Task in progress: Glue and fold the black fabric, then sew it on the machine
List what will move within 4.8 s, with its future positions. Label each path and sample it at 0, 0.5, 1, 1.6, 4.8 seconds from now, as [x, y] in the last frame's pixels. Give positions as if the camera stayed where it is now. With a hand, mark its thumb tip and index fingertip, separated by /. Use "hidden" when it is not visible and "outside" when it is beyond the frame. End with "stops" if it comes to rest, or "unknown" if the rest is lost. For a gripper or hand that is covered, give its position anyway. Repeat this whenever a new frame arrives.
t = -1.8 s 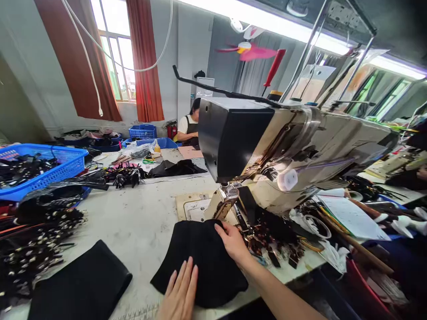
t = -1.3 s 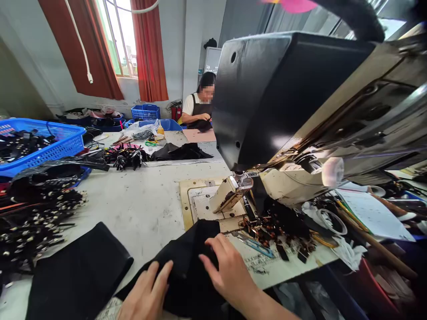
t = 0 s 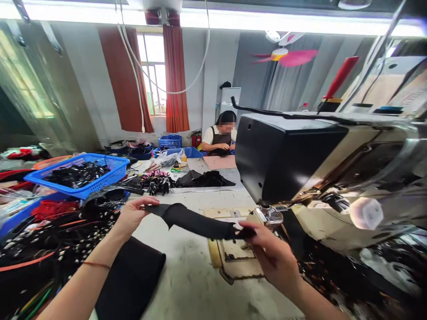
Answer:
black fabric piece with curved edge: [197, 222] [190, 275] [189, 275] [186, 277] [202, 269]
left hand: [154, 213]/[156, 208] [148, 264]/[155, 248] [147, 273]/[158, 253] [168, 249]/[172, 236] [184, 234]/[176, 221]
right hand: [249, 245]/[239, 245] [230, 316]/[215, 307] [190, 310]/[185, 286] [196, 302]/[190, 281] [186, 154]/[188, 154]

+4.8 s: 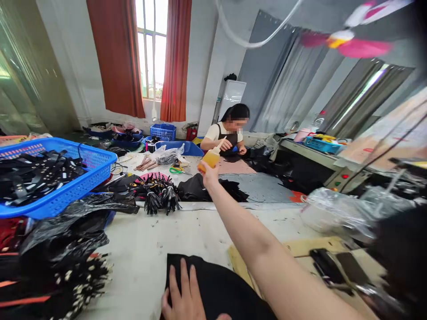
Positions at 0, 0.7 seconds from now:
amber squeeze bottle with pointed nozzle: [209, 160] outside
left hand: [207, 296]/[191, 266] outside
right hand: [203, 159]/[205, 158] outside

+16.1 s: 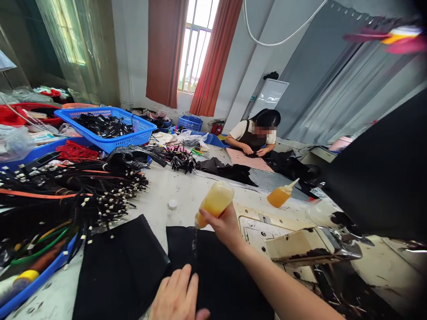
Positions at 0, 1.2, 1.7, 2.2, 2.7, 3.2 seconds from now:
open-neck bottle of yellow glue: [215, 203] [205, 204] [215, 215] [205, 207] stops
right hand: [201, 209]/[211, 202] [193, 212]/[204, 201] [206, 212]/[215, 210] [192, 211]/[206, 206] [193, 208]/[206, 204] [193, 207]/[206, 204]

